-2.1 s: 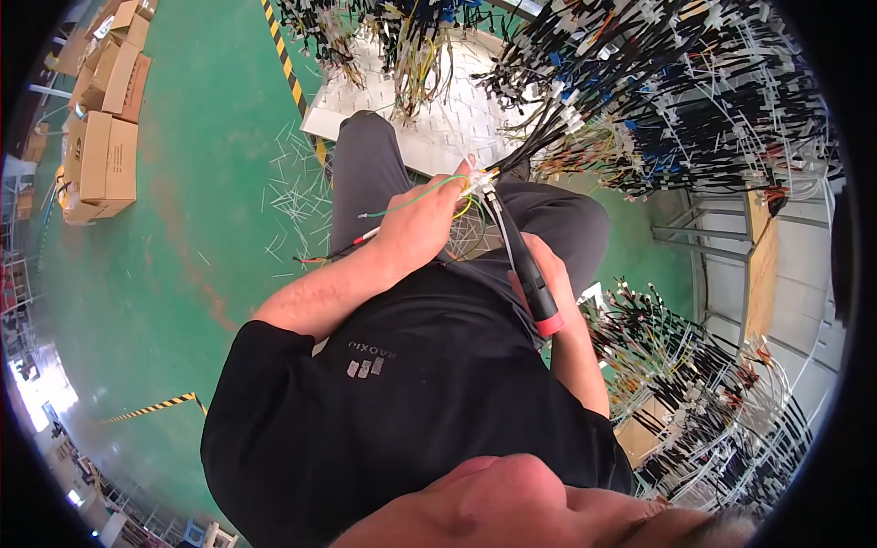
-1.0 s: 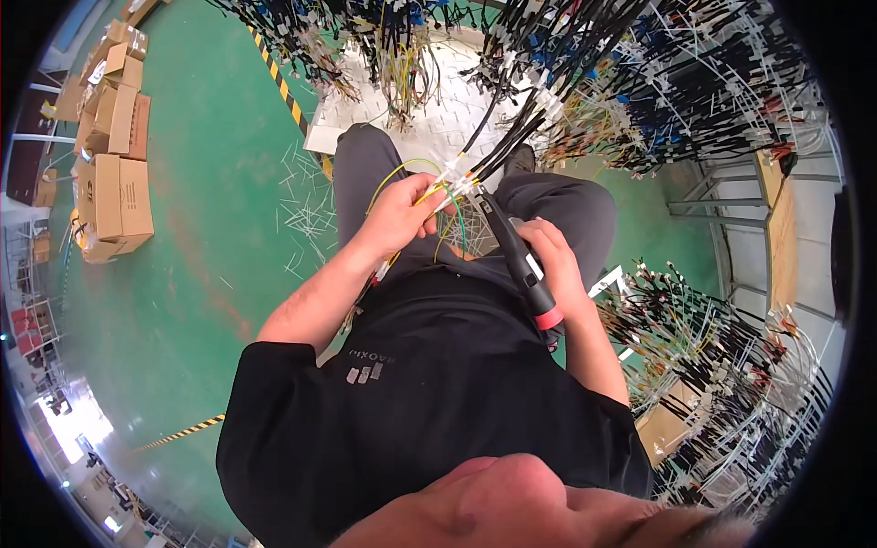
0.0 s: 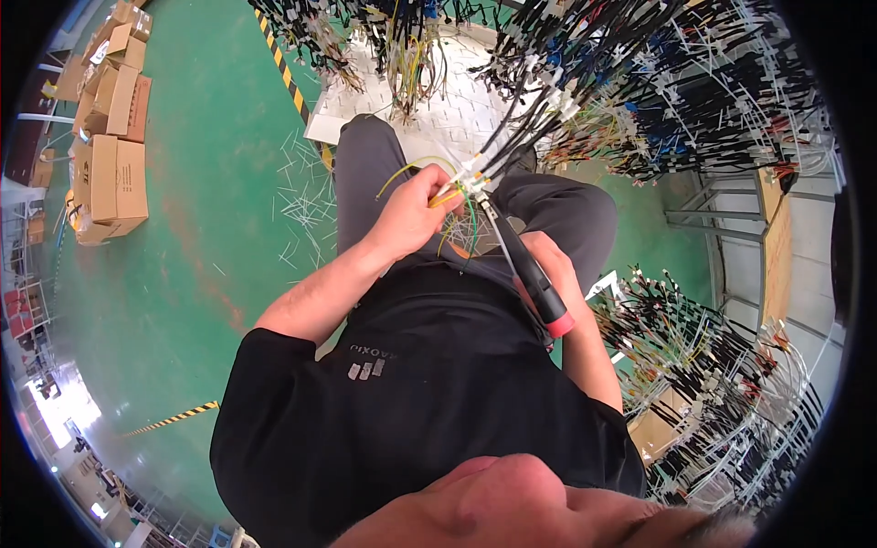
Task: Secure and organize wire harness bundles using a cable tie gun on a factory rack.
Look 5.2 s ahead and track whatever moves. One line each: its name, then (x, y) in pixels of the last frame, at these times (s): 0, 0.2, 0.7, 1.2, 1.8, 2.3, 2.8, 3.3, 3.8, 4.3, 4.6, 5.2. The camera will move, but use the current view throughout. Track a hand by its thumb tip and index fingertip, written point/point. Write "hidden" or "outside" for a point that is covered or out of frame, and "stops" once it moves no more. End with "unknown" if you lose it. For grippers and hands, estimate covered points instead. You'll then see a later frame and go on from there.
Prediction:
black cable tie gun with red cap: (529, 270) (527, 268) (539, 259) (527, 261) (516, 242) (519, 243) (562, 215) (570, 200) (530, 255) (516, 263) (519, 267) (526, 242)
black wire harness bundle with yellow and green leads: (470, 179) (468, 183) (463, 179) (462, 178) (461, 177) (460, 176) (466, 180) (463, 179) (460, 179) (466, 185) (466, 187) (442, 178)
left hand: (459, 195)/(453, 194) (457, 201)/(448, 202) (453, 207)/(448, 188) (445, 198)/(448, 196) (449, 198)/(448, 198) (448, 197)/(447, 198) (451, 203)/(451, 203) (448, 203)/(449, 203) (446, 197)/(442, 195) (447, 203)/(439, 199) (445, 207)/(438, 200) (432, 208)/(424, 189)
right hand: (517, 278)/(513, 249) (516, 270)/(511, 245) (525, 259)/(529, 227) (514, 268)/(512, 240) (543, 237)/(535, 213) (541, 236)/(539, 213) (576, 209)/(586, 188) (586, 199)/(594, 170) (522, 276)/(511, 242) (509, 267)/(507, 236) (510, 270)/(515, 259) (529, 242)/(544, 215)

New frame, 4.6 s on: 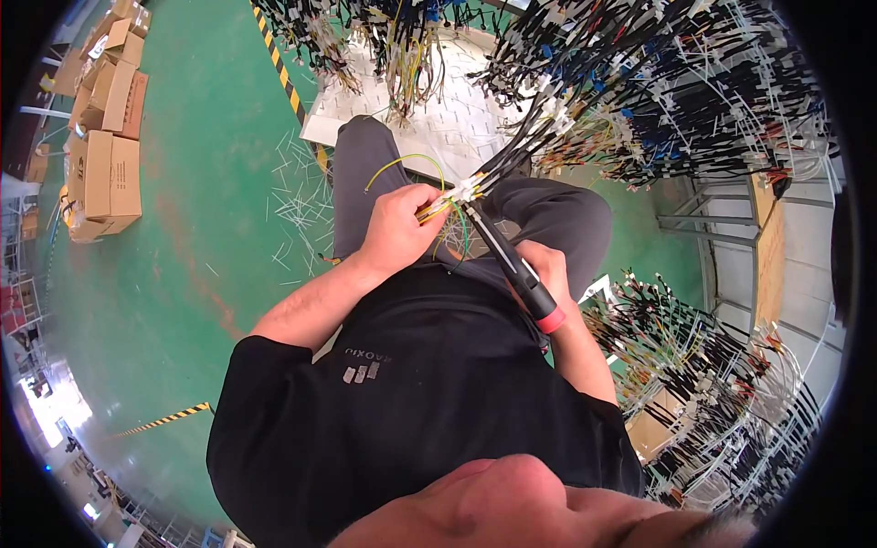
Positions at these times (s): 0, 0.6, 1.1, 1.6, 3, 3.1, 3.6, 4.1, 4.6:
black cable tie gun with red cap: (517, 269) (524, 244) (547, 199) (541, 224) (530, 245) (529, 246) (523, 248) (516, 247) (520, 274)
black wire harness bundle with yellow and green leads: (466, 189) (441, 180) (434, 175) (412, 166) (436, 197) (436, 199) (435, 206) stops
left hand: (444, 209)/(437, 202) (431, 209)/(423, 191) (418, 206)/(413, 182) (402, 193)/(396, 166) (408, 192)/(392, 238) (408, 194)/(391, 240) (410, 212)/(427, 242) (402, 209)/(412, 239) (420, 211)/(433, 220)
right hand: (508, 272)/(512, 261) (527, 245)/(542, 218) (574, 199)/(579, 177) (537, 226)/(549, 200) (519, 252)/(512, 225) (519, 253)/(511, 227) (507, 257)/(493, 233) (501, 256)/(485, 229) (506, 267)/(493, 236)

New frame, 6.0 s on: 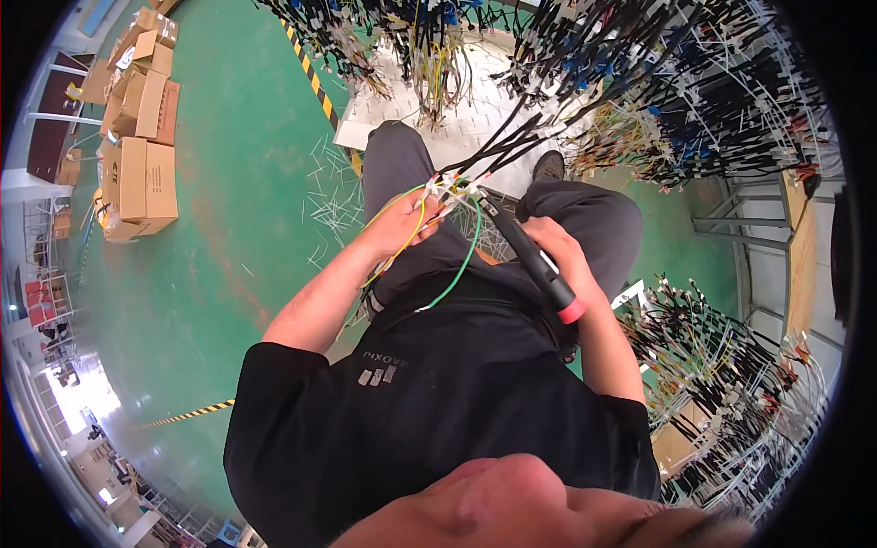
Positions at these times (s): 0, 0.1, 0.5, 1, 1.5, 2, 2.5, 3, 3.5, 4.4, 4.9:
black cable tie gun with red cap: (532, 258) (540, 255) (593, 251) (541, 245) (542, 244) (536, 263) (525, 270) (565, 224) (529, 214) (620, 179) (615, 176)
black wire harness bundle with yellow and green leads: (454, 188) (455, 188) (461, 187) (459, 192) (460, 205) (468, 206) (458, 196) (387, 102) hidden hidden hidden
left hand: (438, 197)/(443, 214) (441, 193)/(448, 219) (447, 191)/(466, 212) (448, 205)/(463, 228) (448, 227)/(468, 243) (461, 245)/(460, 248) (446, 222)/(455, 218) (388, 117)/(377, 106) (521, 171)/(528, 153) (687, 22)/outside (707, 13)/outside
right hand: (526, 265)/(519, 235) (533, 267)/(525, 237) (583, 277)/(573, 244) (541, 246)/(535, 217) (535, 249)/(517, 227) (528, 263)/(522, 238) (526, 274)/(519, 238) (554, 234)/(553, 205) (552, 215)/(550, 192) (591, 183)/(603, 161) (586, 183)/(599, 163)

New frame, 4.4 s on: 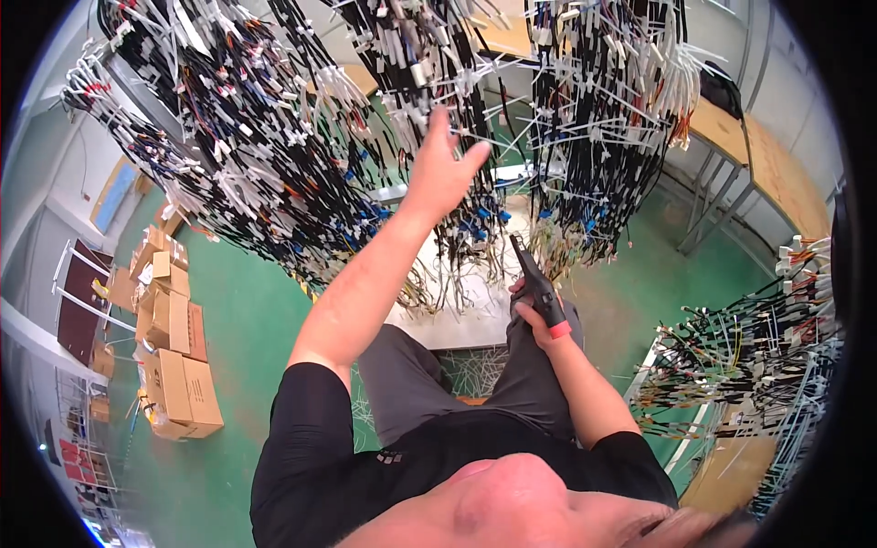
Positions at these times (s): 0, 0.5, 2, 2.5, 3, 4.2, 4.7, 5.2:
black cable tie gun with red cap: (540, 289) (536, 289) (560, 279) (617, 231) outside outside outside (536, 30)
black wire harness bundle with white ties: (449, 110) (449, 110) (443, 79) (397, 101) (409, 84) (421, 73) stops
left hand: (485, 147)/(439, 111) (491, 123)/(441, 88) (474, 46)/(476, 54) (419, 63)/(433, 64) (450, 70)/(449, 73) (455, 60)/(454, 63) stops
right hand: (518, 308)/(518, 285) (516, 310)/(518, 288) (540, 304)/(535, 280) (586, 260)/(585, 218) (575, 21)/outside outside (541, 14)/outside (556, 25)/(537, 4)

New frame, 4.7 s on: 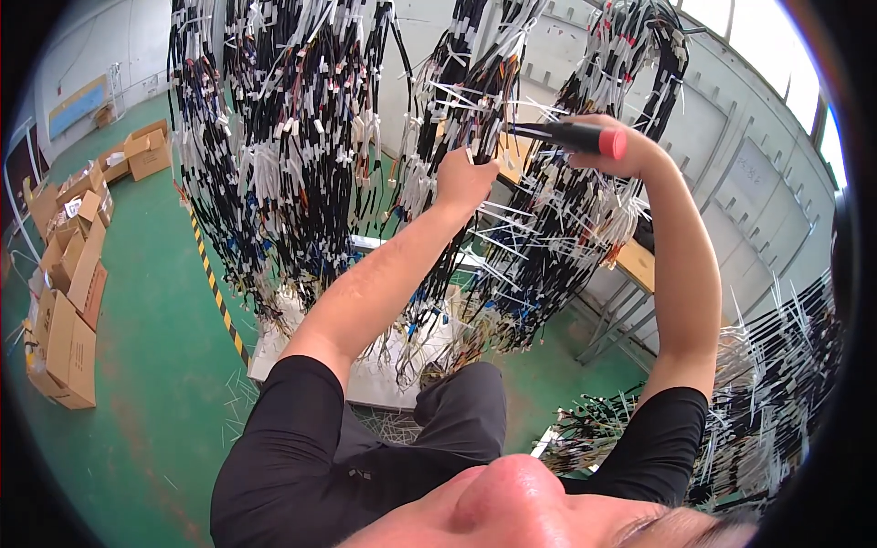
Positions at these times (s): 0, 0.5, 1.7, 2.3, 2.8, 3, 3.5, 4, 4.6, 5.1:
black cable tie gun with red cap: (571, 136) (559, 168) (595, 138) (562, 170) (585, 130) (588, 106) (588, 110) (571, 152) (536, 208) (601, 165)
black wire harness bundle with white ties: (476, 162) (479, 159) (490, 159) (491, 157) (491, 161) (495, 160) (493, 158) (491, 160) (496, 164) (500, 166)
left hand: (497, 161)/(492, 170) (496, 162)/(493, 165) (506, 155)/(508, 166) (495, 138)/(505, 164) (501, 149)/(509, 164) (499, 147)/(508, 164) (500, 149)/(506, 165) (497, 154)/(499, 167) (513, 159)/(517, 176) (501, 153)/(522, 151)
right hand: (571, 163)/(562, 144) (572, 170)/(567, 154) (584, 155)/(577, 128) (585, 163)/(572, 137) (586, 151)/(574, 122) (591, 137)/(581, 117) (589, 141)/(577, 119) (586, 160)/(582, 141) (557, 212)/(550, 177) (582, 179)/(591, 144)

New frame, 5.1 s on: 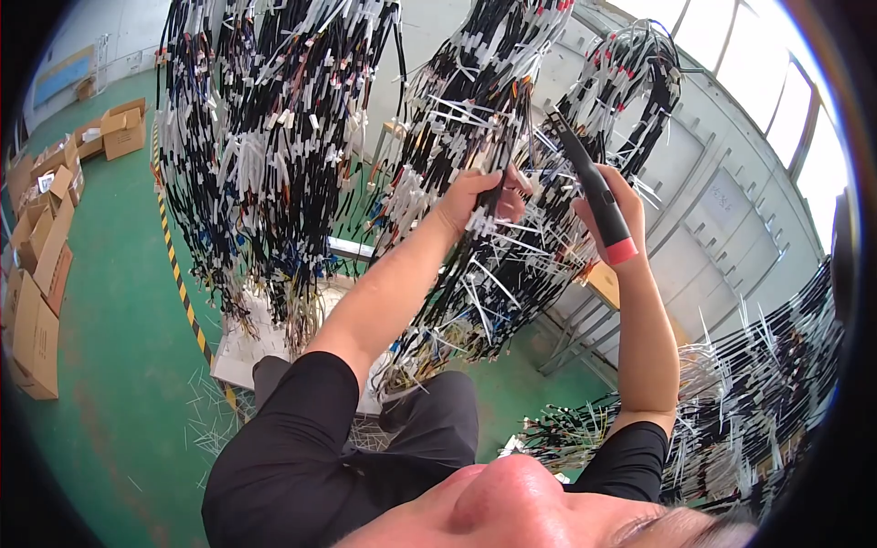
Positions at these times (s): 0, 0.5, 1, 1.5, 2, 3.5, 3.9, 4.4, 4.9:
black cable tie gun with red cap: (593, 189) (598, 157) (575, 143) (566, 138) (608, 166) (578, 158) (538, 200) (583, 165) (577, 141)
black wire harness bundle with white ties: (493, 181) (477, 154) (460, 157) (456, 161) (445, 176) (467, 166) (461, 162) (474, 169) (478, 155)
left hand: (497, 168)/(515, 168) (477, 168)/(476, 149) (466, 165)/(470, 155) (470, 164)/(473, 156) (477, 166)/(469, 162) (489, 147)/(490, 142) (484, 153)/(490, 150) (502, 151)/(505, 158) (502, 149)/(494, 159)
right hand: (574, 201)/(585, 169) (584, 181)/(592, 171) (568, 172)/(563, 151) (557, 172)/(557, 152) (570, 159)/(565, 151) (559, 174)/(562, 158) (562, 202)/(549, 168) (552, 183)/(560, 165) (551, 154)/(558, 138)

